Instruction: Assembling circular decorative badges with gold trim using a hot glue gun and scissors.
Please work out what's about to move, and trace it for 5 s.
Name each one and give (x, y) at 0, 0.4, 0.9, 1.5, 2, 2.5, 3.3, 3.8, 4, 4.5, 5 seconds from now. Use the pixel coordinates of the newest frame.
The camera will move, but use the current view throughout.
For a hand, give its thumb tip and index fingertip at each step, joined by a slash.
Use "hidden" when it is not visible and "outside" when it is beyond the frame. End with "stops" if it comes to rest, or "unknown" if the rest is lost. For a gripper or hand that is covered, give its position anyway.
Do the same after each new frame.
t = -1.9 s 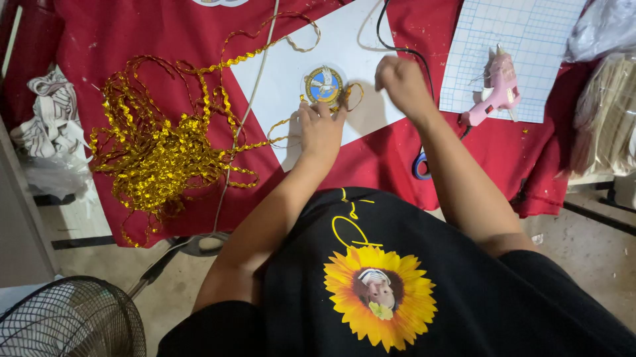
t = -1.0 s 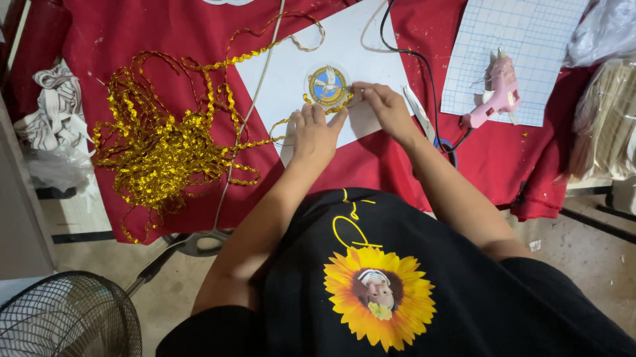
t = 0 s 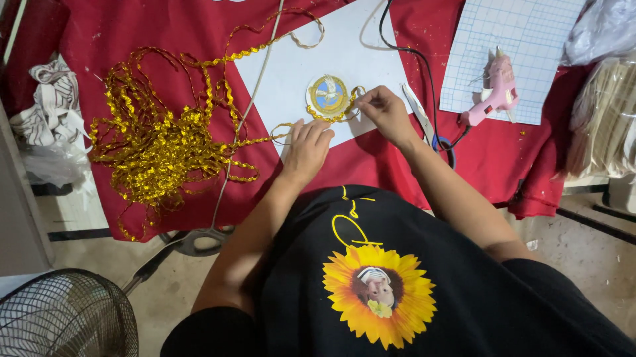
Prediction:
round blue and gold badge: (328, 95) (331, 95) (331, 95) (331, 95) (331, 95) (331, 91) (341, 88) (331, 91) (332, 90) (334, 91) (339, 86)
left hand: (328, 141)/(330, 135) (326, 138)/(324, 132) (323, 136)/(321, 131) (316, 93)/(312, 94) (287, 91)/(287, 97) (265, 99)/(257, 102) (270, 104)/(262, 105) (325, 104)/(309, 112) (337, 112)/(335, 105) (305, 112)/(306, 107) (341, 118)/(346, 104)
right hand: (361, 104)/(363, 102) (352, 132)/(348, 123) (337, 146)/(335, 138) (335, 147)/(335, 138) (365, 126)/(366, 127) (364, 90)/(361, 84) (347, 78)/(354, 73) (350, 87)/(350, 88) (347, 88)/(347, 89) (350, 84)/(351, 85) (354, 83)/(355, 80)

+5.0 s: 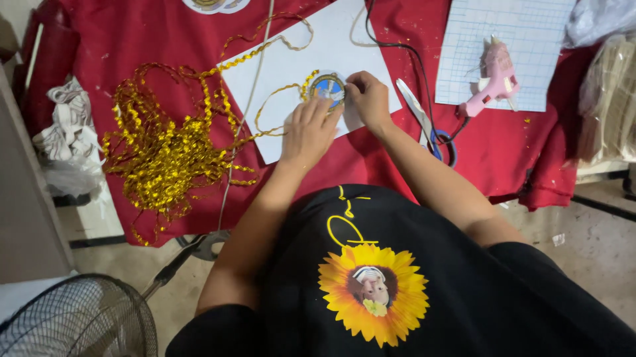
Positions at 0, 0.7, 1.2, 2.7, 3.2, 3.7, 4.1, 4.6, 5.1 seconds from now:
tangled gold trim: (169, 154) (186, 150) (177, 154) (168, 162) stops
pink hot glue gun: (498, 77) (515, 61) (508, 59) (355, 116) (355, 116) (354, 115) (356, 115) (360, 116) (365, 115)
left hand: (333, 122)/(337, 108) (326, 120)/(323, 111) (320, 122)/(316, 113) (315, 119)/(312, 114) stops
right hand: (348, 85)/(349, 82) (483, 82)/(494, 87) (488, 85)/(510, 85) (359, 125)/(361, 131) (359, 124)/(360, 132) (358, 123)/(362, 132) (360, 124)/(362, 132) (365, 124)/(369, 135) (370, 122)/(374, 134)

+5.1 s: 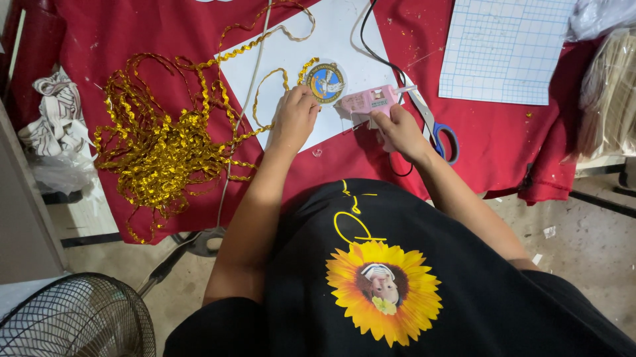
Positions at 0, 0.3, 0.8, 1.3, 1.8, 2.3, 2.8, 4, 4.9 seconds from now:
pink hot glue gun: (374, 101) (378, 99) (381, 97) (384, 95) (388, 92) (390, 88) (388, 87) (491, 81) (491, 81)
left hand: (317, 108)/(314, 104) (318, 108)/(314, 105) (317, 108)/(314, 106) (317, 109)/(314, 106) (317, 109)/(314, 106) (318, 110)/(315, 106) (318, 109)/(315, 107) (323, 125)/(316, 126) (318, 127)/(319, 113)
right hand: (375, 111)/(377, 123) (377, 110)/(379, 121) (382, 108)/(383, 120) (384, 105)/(382, 113) (388, 102)/(387, 110) (389, 98)/(388, 106) (387, 97)/(388, 105) (337, 118)/(335, 125) (330, 124)/(330, 126)

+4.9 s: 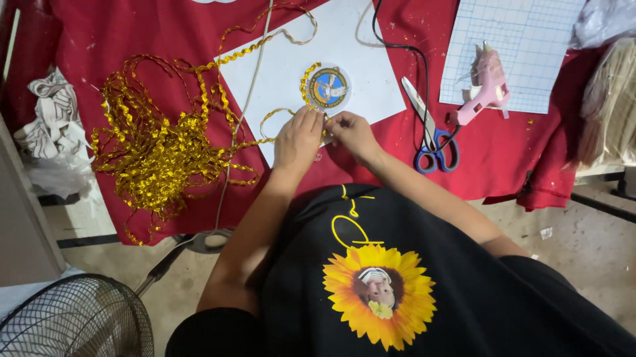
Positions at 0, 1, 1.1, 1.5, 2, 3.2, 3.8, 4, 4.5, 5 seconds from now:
left hand: (318, 127)/(319, 113) (319, 129)/(324, 115) (319, 130)/(325, 114) (318, 130)/(325, 113) (319, 129)/(326, 110) (326, 126)/(332, 107) (330, 121)/(338, 105) (331, 123)/(337, 105) (330, 125)/(337, 105) (333, 122)/(340, 101)
right hand: (330, 125)/(329, 126) (346, 110)/(347, 107) (345, 110)/(346, 106) (343, 106)/(348, 103) (343, 106)/(350, 106) (347, 101)/(353, 98) (357, 101)/(358, 98) (353, 96)/(354, 95) stops

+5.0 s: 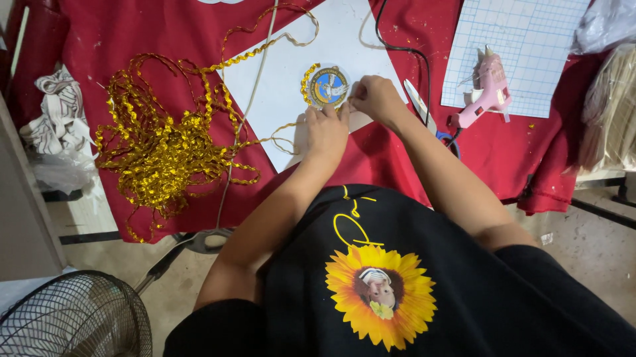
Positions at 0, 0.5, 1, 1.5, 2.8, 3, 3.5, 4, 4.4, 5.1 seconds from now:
left hand: (335, 124)/(343, 102) (336, 124)/(343, 101) (337, 123)/(344, 100) (336, 123)/(344, 100) (338, 125)/(343, 104) (334, 131)/(344, 111) (314, 130)/(307, 125) (280, 94)/(281, 111) (305, 110)/(305, 109) (307, 95)/(297, 84)
right hand: (355, 100)/(359, 94) (355, 90)/(360, 85) (353, 90)/(360, 87) (357, 90)/(361, 85) (353, 86)/(362, 78) (353, 85)/(361, 76) (364, 84)/(371, 81) (341, 71)/(345, 62) (320, 67)/(316, 65) (330, 70)/(325, 69)

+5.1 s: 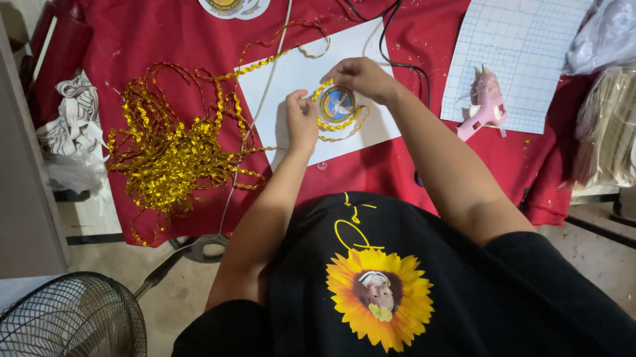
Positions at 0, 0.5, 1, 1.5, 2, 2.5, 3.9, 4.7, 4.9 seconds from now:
round blue and gold badge: (337, 104) (333, 103) (332, 100) (325, 91) (324, 84) (326, 91) stops
pink hot glue gun: (488, 104) (488, 104) (493, 104) (498, 95) (453, 94) (378, 102) (361, 109) stops
left hand: (314, 103)/(304, 92) (329, 79)/(329, 65) (362, 146)/(349, 138) (334, 130)/(329, 122) (323, 121)/(320, 117) (313, 110)/(309, 105) (319, 115)/(319, 110) stops
right hand: (336, 79)/(332, 78) (372, 81)/(371, 86) (485, 119)/(481, 133) (478, 114)/(493, 102) (439, 120)/(438, 110) (373, 113)/(368, 121) (359, 120)/(363, 130) stops

